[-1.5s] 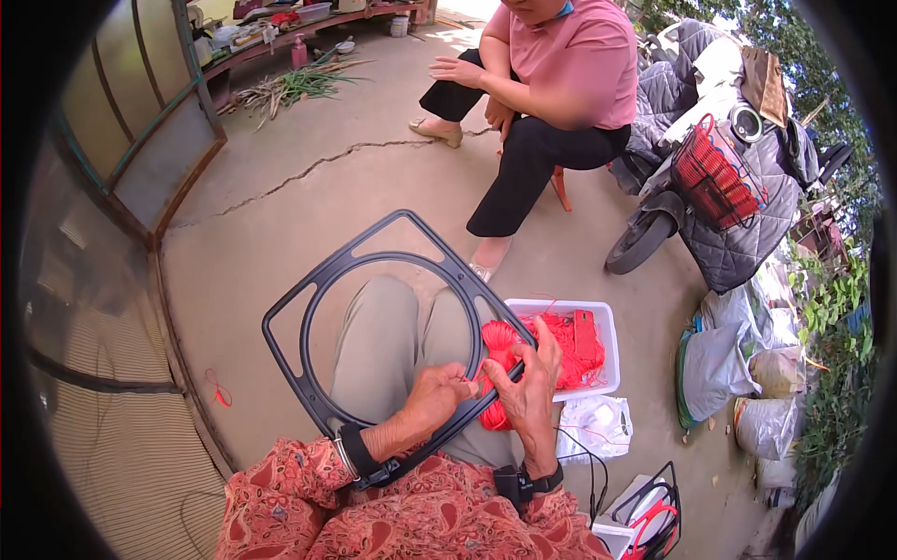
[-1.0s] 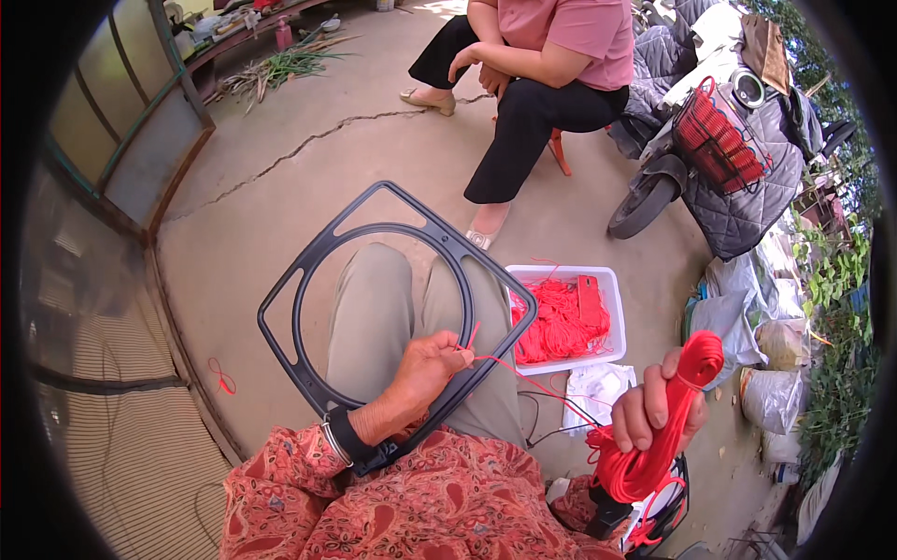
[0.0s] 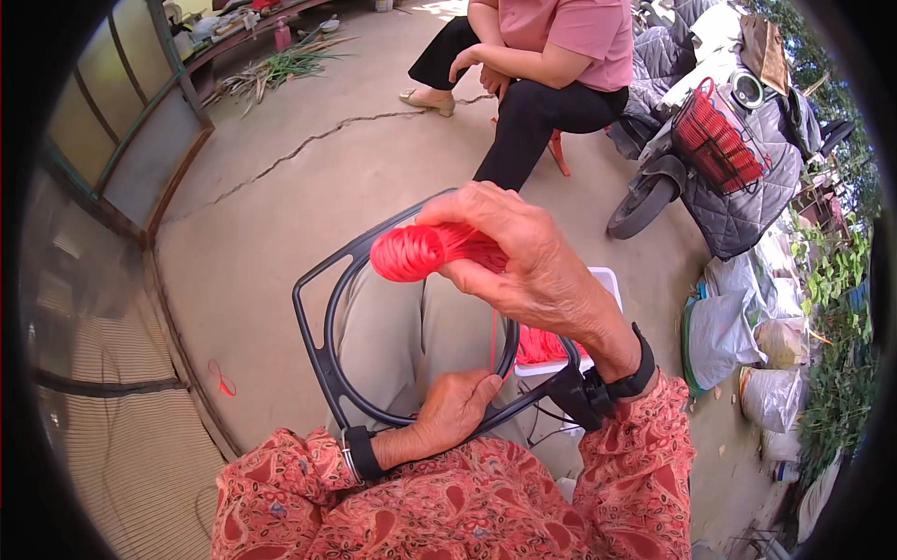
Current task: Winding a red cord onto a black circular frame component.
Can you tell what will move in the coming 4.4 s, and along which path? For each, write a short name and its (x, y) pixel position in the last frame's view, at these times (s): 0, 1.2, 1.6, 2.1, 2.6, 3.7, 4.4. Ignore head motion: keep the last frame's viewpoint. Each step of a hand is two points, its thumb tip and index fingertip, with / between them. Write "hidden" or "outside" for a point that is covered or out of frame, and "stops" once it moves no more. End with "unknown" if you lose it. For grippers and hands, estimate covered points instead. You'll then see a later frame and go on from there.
black plastic frame with circular ring: (421, 330) (393, 310) (398, 309) (412, 315) (397, 319) (404, 328) (397, 324)
red cord bundle: (446, 249) (445, 295) (449, 315) (490, 329) (480, 340) (652, 359) (550, 396)
left hand: (498, 379)/(485, 392) (466, 342)/(460, 358) (479, 352)/(467, 364) (485, 352)/(478, 369) (471, 338)/(469, 351) (469, 349)/(483, 358) (460, 344)/(471, 348)
right hand: (453, 262)/(433, 222) (481, 345)/(500, 332) (499, 359)/(511, 341) (529, 350)/(542, 337) (485, 376)/(494, 331) (649, 356)/(643, 342) (537, 418)/(536, 395)

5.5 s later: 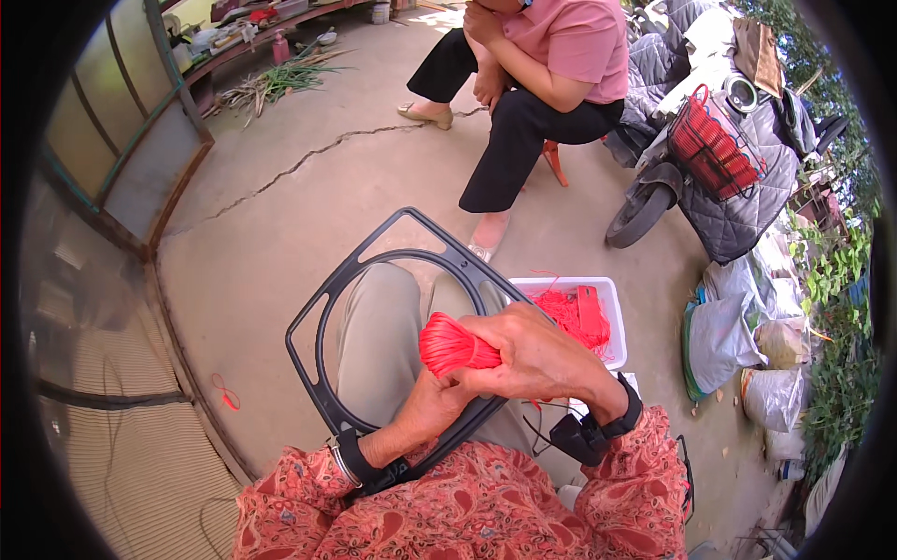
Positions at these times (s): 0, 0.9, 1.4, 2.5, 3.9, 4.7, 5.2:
black plastic frame with circular ring: (402, 343) (421, 343) (419, 334) (409, 344) (391, 346) (399, 344) (404, 342)
red cord bundle: (457, 346) (473, 309) (475, 319) (468, 370) (496, 362) (581, 408) (594, 421)
left hand: (488, 372)/(492, 369) (507, 401)/(502, 400) (482, 373)/(481, 379) (480, 385)/(471, 400) (466, 362)/(469, 380) (474, 365)/(479, 375) (475, 375)/(477, 383)
right hand: (460, 375)/(466, 352) (461, 369)/(459, 363) (453, 343)/(428, 321) (511, 401)/(502, 379) (499, 384)/(527, 361) (651, 350)/(625, 348) (687, 389)/(654, 373)

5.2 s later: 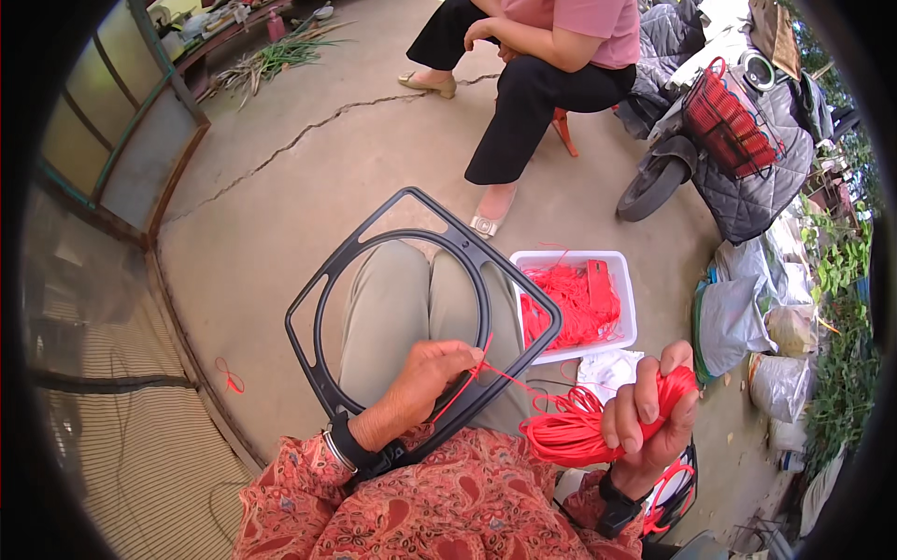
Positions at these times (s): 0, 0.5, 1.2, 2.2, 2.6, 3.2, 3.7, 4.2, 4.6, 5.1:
red cord bundle: (603, 420) (600, 415) (522, 393) (522, 397) (522, 399) (523, 400) (626, 408) (538, 302) (414, 245) (450, 282)
left hand: (477, 360)/(480, 368) (474, 365)/(479, 373) (474, 333)/(485, 344) (471, 349)/(485, 363) (467, 350)/(479, 358) (469, 353)/(478, 358) (484, 377)/(482, 383) (488, 386)/(471, 396) (491, 385)/(477, 395) (498, 392)/(482, 394)
right hand: (704, 392)/(669, 370) (690, 399)/(667, 361) (499, 348)/(514, 355) (499, 357)/(508, 361) (495, 360)/(507, 364) (508, 360)/(517, 358) (713, 420)/(703, 370) (501, 264)/(541, 202) (391, 273)/(387, 211) (468, 346)/(433, 325)

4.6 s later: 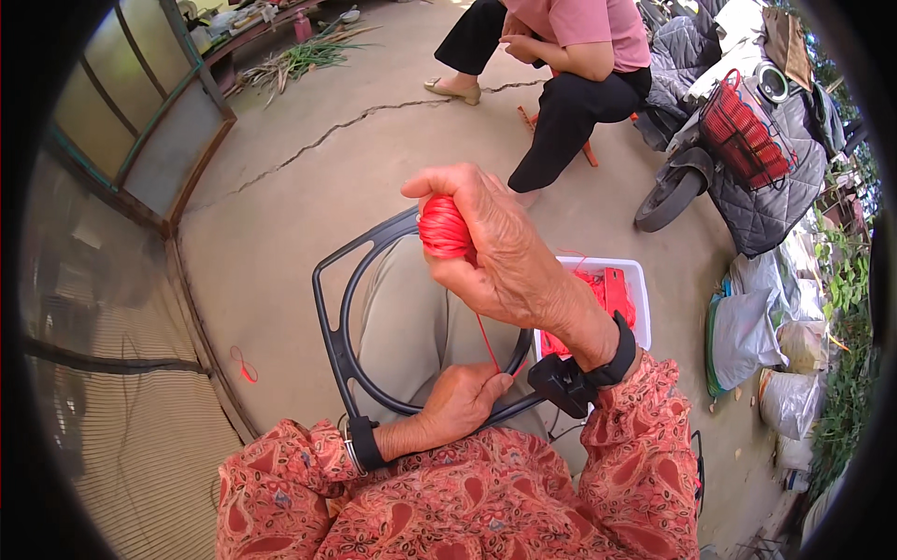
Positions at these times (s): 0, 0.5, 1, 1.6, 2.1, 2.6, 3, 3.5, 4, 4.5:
black plastic frame with circular ring: (435, 319) (437, 317) (431, 300) (425, 302) (420, 311) (421, 318) (413, 320) (397, 312) (400, 318) (415, 320)
red cord bundle: (446, 228) (475, 274) (480, 293) (483, 318) (608, 382) (527, 356) (506, 365) (502, 342) (551, 316) (590, 351)
left hand: (509, 379)/(494, 389) (515, 385)/(499, 388) (499, 340)/(493, 359) (482, 311)/(481, 337) (477, 308)/(488, 324) (487, 343)/(488, 354) (478, 344)/(481, 353) (482, 343)/(482, 354) (482, 342)/(484, 351) (500, 356)/(489, 368)
right hand: (422, 255)/(423, 194) (489, 337)/(456, 316) (552, 316)/(548, 319) (508, 375)/(523, 343) (676, 342)/(642, 333) (528, 332)/(523, 313) (513, 353)/(512, 323) (552, 307)/(556, 300) (566, 332)/(559, 306) (637, 325)/(582, 307)

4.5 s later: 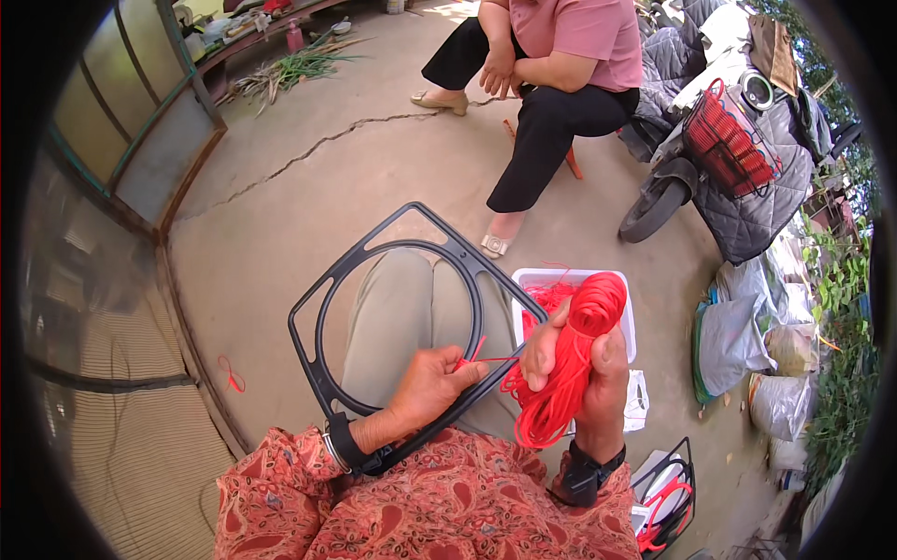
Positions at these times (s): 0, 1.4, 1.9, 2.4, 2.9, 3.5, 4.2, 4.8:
black plastic frame with circular ring: (398, 332) (424, 336) (430, 332) (428, 323) (426, 314) (406, 319) (402, 330) (408, 327)
red cord bundle: (568, 360) (468, 106) (441, 293) (467, 332) (469, 339) (499, 381) (642, 388) (575, 405)
left hand: (482, 366)/(471, 378) (489, 406)/(474, 410) (505, 399)/(484, 405) (494, 373)/(478, 384) (488, 354)/(485, 373) (458, 312)/(465, 328) (455, 315)/(461, 328) (477, 350)/(480, 363)
right hand: (612, 334)/(559, 318) (485, 49)/(452, 58) (456, 334)/(452, 328) (488, 350)/(461, 344) (530, 395)/(551, 384) (531, 402)/(539, 380) (691, 378)/(677, 363) (612, 367)/(580, 363)

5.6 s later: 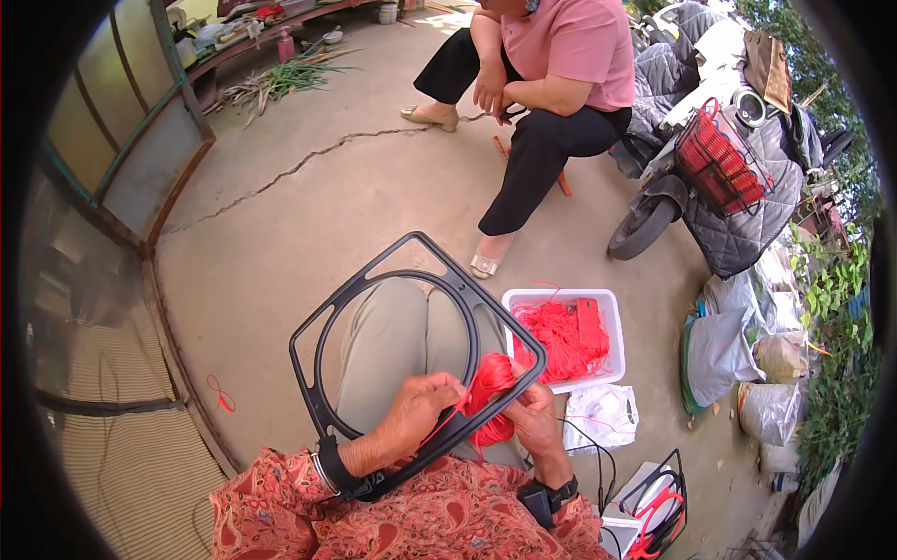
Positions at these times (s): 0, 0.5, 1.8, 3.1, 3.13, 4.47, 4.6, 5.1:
red cord bundle: (492, 398) (496, 398) (718, 357) (458, 359) (458, 359) (488, 416) stops
left hand: (460, 389)/(465, 401) (467, 389)/(466, 402) (487, 416)/(469, 416) (480, 389)/(470, 398) stops
right hand: (488, 399)/(496, 365) (531, 382)/(544, 358) (800, 304)/(743, 265) (508, 379)/(509, 373) (522, 386)/(525, 384) (512, 367)/(490, 374) (530, 376)/(515, 373) (495, 399)/(516, 388)

